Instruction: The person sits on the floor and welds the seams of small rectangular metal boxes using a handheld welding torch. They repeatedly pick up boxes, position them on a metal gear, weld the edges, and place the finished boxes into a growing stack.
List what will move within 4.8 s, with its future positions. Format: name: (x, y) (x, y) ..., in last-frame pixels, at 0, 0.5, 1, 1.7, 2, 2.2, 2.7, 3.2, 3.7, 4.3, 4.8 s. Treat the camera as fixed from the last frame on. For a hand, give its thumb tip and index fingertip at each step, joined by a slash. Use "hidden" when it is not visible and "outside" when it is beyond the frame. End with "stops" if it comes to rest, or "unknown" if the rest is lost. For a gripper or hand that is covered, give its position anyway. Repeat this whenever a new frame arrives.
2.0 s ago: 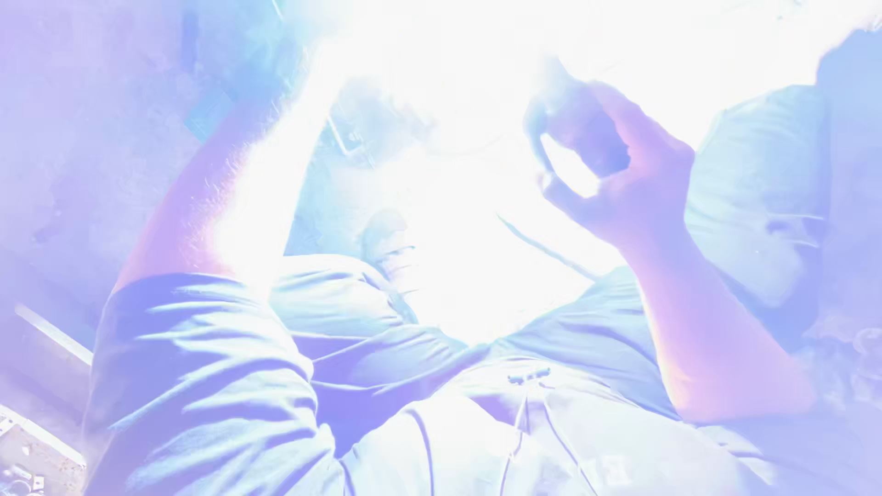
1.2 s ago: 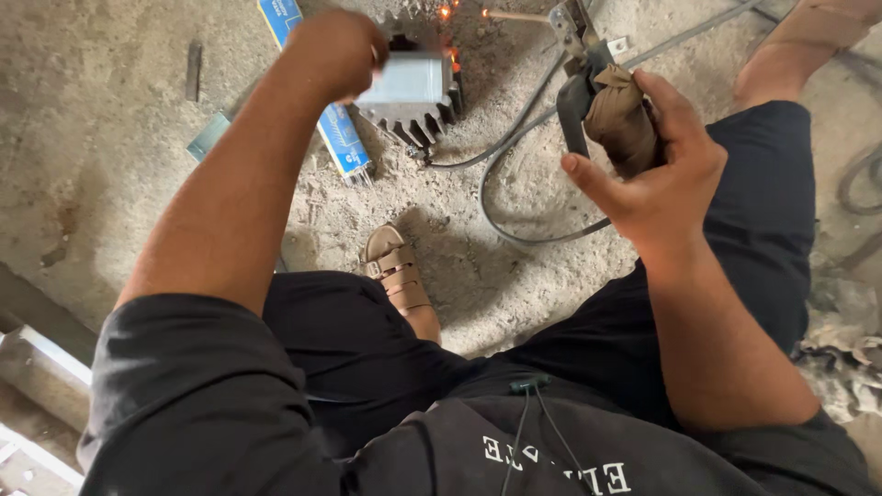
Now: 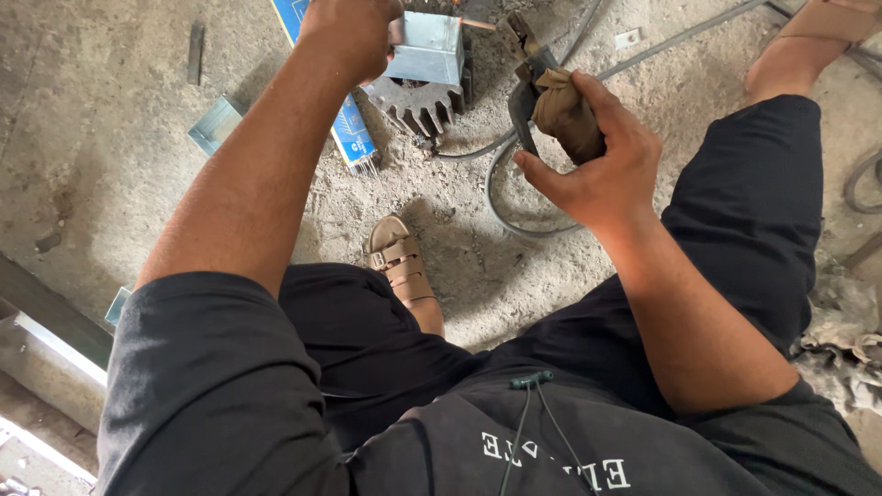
handheld welding electrode holder: (554, 102) (552, 102) (553, 98) (543, 109) (546, 107) (544, 110) (544, 116) (585, 96) (589, 97) (614, 89) (616, 115)
small galvanized metal box: (422, 50) (423, 50) (422, 46) (418, 48) (419, 46) (419, 49) (420, 51) (421, 53) (417, 70) outside outside
small galvanized metal box: (215, 125) (215, 125) (215, 125) (215, 125) (215, 125) (215, 125) (215, 125) (215, 125) (215, 125) (215, 125) (186, 165)
left hand: (380, 56)/(394, 38) (385, 54)/(392, 28) (385, 55)/(392, 21) (382, 54)/(390, 28) (383, 54)/(391, 32) (384, 54)/(391, 33) (386, 48)/(392, 33) (391, 47)/(393, 35) (396, 49)/(400, 34) outside (268, 148)/(211, 172)
right hand: (520, 152)/(573, 73) (517, 154)/(572, 76) (521, 150)/(579, 75) (518, 157)/(563, 85) (520, 162)/(570, 80) (518, 163)/(567, 81) (519, 165)/(561, 88) (546, 144)/(608, 76) (556, 142)/(615, 77) (599, 126)/(639, 66) (631, 131)/(614, 104)

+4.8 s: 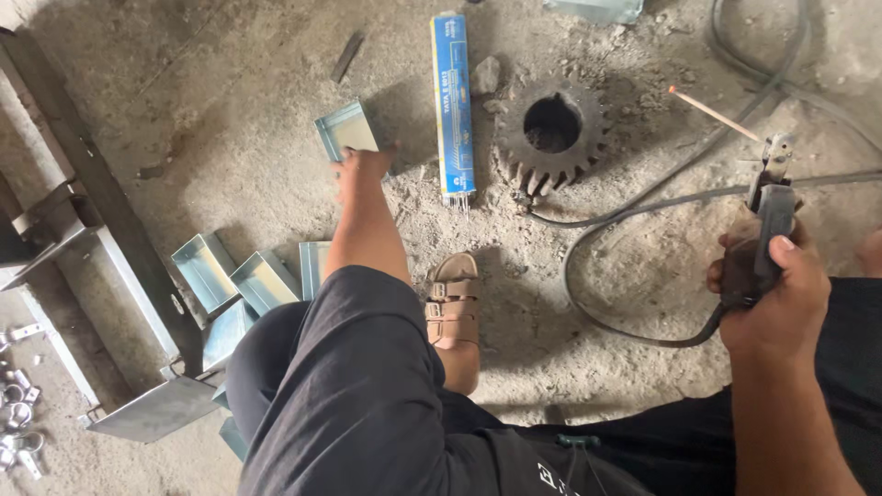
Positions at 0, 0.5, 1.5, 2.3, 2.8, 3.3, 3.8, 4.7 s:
handheld welding electrode holder: (762, 231) (760, 228) (782, 214) (734, 212) (689, 209) (684, 207) (686, 208) (695, 205)
small galvanized metal box: (347, 136) (367, 153) (547, 121) (570, 120) (574, 117) stops
left hand: (402, 145)/(343, 147) (401, 171)/(394, 168) (527, 104)/(523, 66) (513, 120)/(545, 85) (516, 114)/(531, 88) (529, 115)/(533, 79) (528, 115)/(529, 86) (527, 110)/(522, 94)
right hand: (777, 251)/(761, 221) (775, 247)/(773, 205) (799, 235)/(800, 195) (698, 241)/(759, 195) (643, 247)/(716, 198) (637, 244)/(711, 195) (642, 241)/(711, 196) (646, 240)/(723, 193)

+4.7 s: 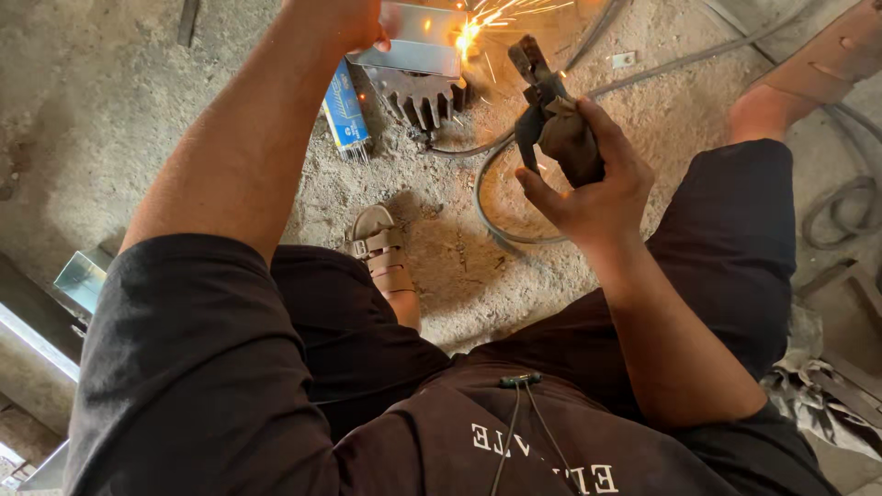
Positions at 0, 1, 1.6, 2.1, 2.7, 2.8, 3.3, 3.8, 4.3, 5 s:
handheld welding electrode holder: (557, 121) (594, 109) (604, 111) (588, 113) (569, 114) (569, 115) (569, 118) (581, 113) (637, 102) (578, 101)
small galvanized metal box: (416, 40) hidden (428, 35) (434, 43) (438, 42) stops
right hand: (520, 170)/(580, 102) (559, 152)/(622, 99) (570, 152)/(633, 96) (548, 156)/(619, 93) (530, 159)/(596, 92) (529, 158)/(595, 92) (529, 161)/(595, 96) (540, 156)/(611, 97) (594, 138)/(667, 84) (534, 145)/(607, 77)

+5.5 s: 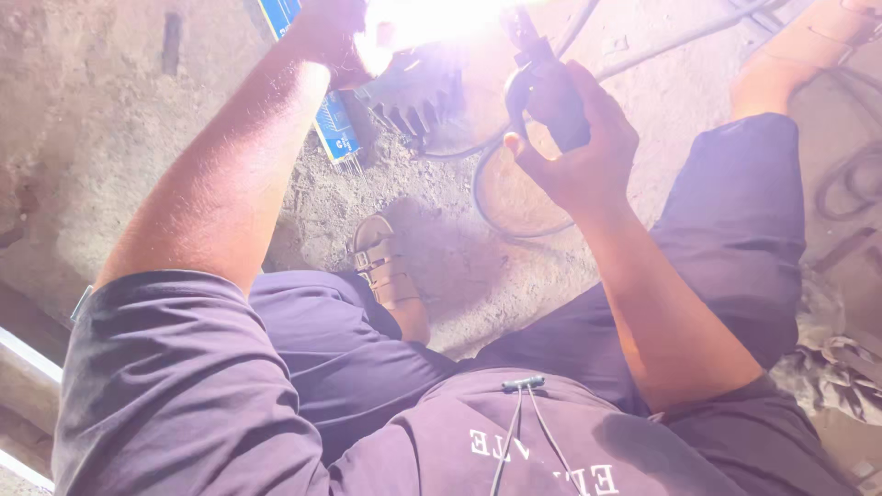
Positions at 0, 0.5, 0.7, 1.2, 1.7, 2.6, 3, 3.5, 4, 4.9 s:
handheld welding electrode holder: (547, 91) (582, 82) (591, 81) (594, 84) (589, 86) (537, 126) (538, 130) (551, 117) (563, 115) (582, 107)
small galvanized metal box: (419, 47) (423, 46) (425, 63) (396, 53) (401, 47) (403, 51) (401, 50) (402, 53) (404, 17) (420, 35)
left hand: (393, 38)/(394, 24) (388, 67)/(394, 28) (387, 79)/(397, 54) (366, 67)/(346, 90) (378, 46)/(379, 22) (358, 60)/(363, 24) (364, 60)/(362, 25) (371, 58)/(360, 25) (404, 74)/(389, 8) (372, 42)/(393, 3)
right hand: (509, 135)/(563, 70) (539, 121)/(611, 55) (556, 119)/(620, 56) (564, 119)/(627, 62) (560, 124)/(615, 65) (510, 176)/(558, 100) (509, 178)/(557, 102) (516, 169)/(575, 97) (529, 161)/(587, 91) (546, 147)/(608, 81)

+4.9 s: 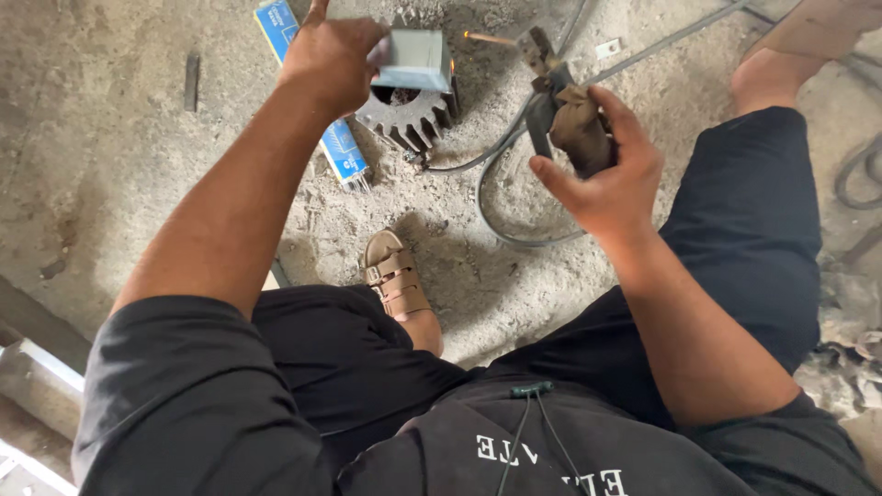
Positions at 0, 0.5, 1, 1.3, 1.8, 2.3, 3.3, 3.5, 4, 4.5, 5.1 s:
handheld welding electrode holder: (568, 116) (528, 126) (533, 127) (527, 124) (530, 127) (586, 101) (591, 125) (573, 129) (557, 169) (551, 159) (542, 177)
small galvanized metal box: (411, 61) (415, 75) (417, 74) (419, 73) (416, 72) (413, 72) outside outside outside outside hidden
small galvanized metal box: hidden hidden hidden hidden hidden hidden hidden hidden (242, 319) (226, 304) (235, 313)
left hand: (370, 69)/(387, 32) (367, 85)/(391, 42) (363, 82)/(376, 66) (373, 82)/(388, 49) (380, 74)/(366, 33) (384, 87)/(371, 21) outside (205, 82)/(152, 35) (223, 298)/(209, 296) (295, 318)/(275, 302) (273, 321)/(273, 314)
right hand: (536, 157)/(591, 89) (501, 178)/(549, 103) (499, 173)/(550, 102) (502, 171)/(550, 102) (501, 173)/(551, 101) (565, 131)/(610, 75) (619, 101)/(579, 114) (605, 102)/(564, 130) (579, 142)/(545, 154) (562, 154)/(540, 148) (527, 172)/(539, 141)

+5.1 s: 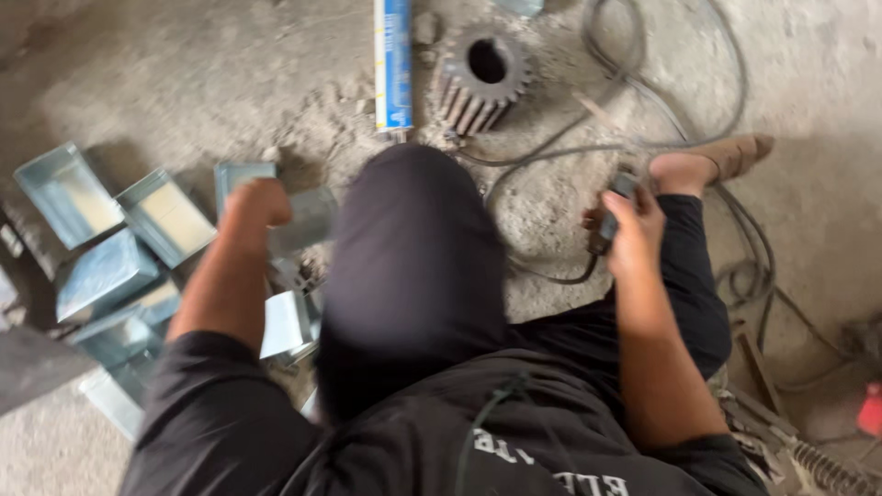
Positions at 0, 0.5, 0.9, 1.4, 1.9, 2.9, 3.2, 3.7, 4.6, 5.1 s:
handheld welding electrode holder: (615, 209) (629, 183) (634, 164) (626, 164) (623, 161) (632, 161) (636, 162) (640, 164) stops
small galvanized metal box: (245, 186) (518, 72) (533, 62) (536, 67) (536, 67) (531, 67) (539, 32) (560, 41) (556, 82) hidden
left hand: (278, 213)/(275, 206) (474, 58)/(476, 47) (496, 62)/(515, 27) (505, 60)/(509, 46) (505, 58)/(498, 44) (506, 56)/(493, 46) (527, 77)/(535, 36) (529, 39)/(568, 10) (519, 72)/(548, 51) (521, 66)/(544, 30)
right hand: (611, 200)/(624, 183) (645, 168)/(634, 166) (600, 180)/(653, 152) (589, 185)/(640, 151) (585, 182)/(636, 148) (595, 177)/(649, 149) (603, 178)/(657, 153) (606, 178)/(655, 156) (597, 177)/(649, 153) (599, 179)/(649, 153)

